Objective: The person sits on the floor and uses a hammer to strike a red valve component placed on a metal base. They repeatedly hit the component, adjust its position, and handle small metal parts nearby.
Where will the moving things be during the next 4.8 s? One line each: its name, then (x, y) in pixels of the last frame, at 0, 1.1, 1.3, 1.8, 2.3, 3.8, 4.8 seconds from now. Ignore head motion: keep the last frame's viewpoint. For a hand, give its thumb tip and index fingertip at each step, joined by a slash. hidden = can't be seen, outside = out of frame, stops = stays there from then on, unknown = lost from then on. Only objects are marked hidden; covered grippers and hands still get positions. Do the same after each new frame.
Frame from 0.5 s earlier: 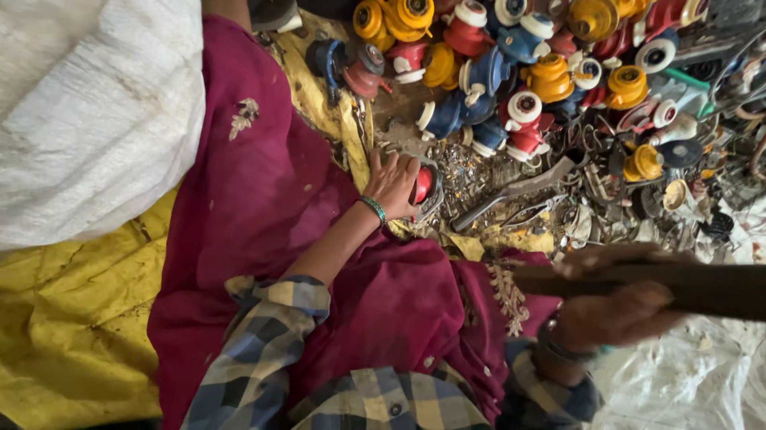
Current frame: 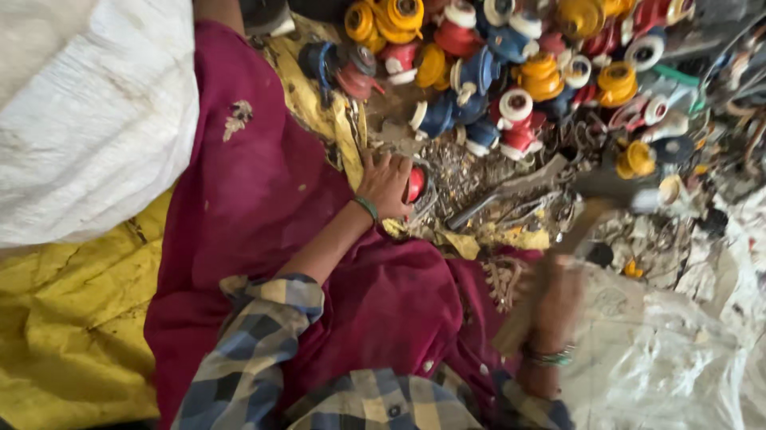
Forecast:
wooden-handled hammer: (572, 241) (666, 284) (615, 238) (671, 255) (505, 217) (478, 227) (474, 234)
left hand: (409, 213)/(405, 168) (408, 217)/(406, 168) (407, 216)/(404, 170) (409, 223)/(405, 175) (410, 216)/(405, 167) (284, 200)/(265, 165) (286, 195)/(269, 169)
right hand: (564, 258)/(547, 259) (669, 301)/(678, 269) (571, 248)/(564, 232) (621, 285)/(630, 260) (501, 213)/(490, 217) (474, 190)/(479, 202) (483, 149)/(481, 143)

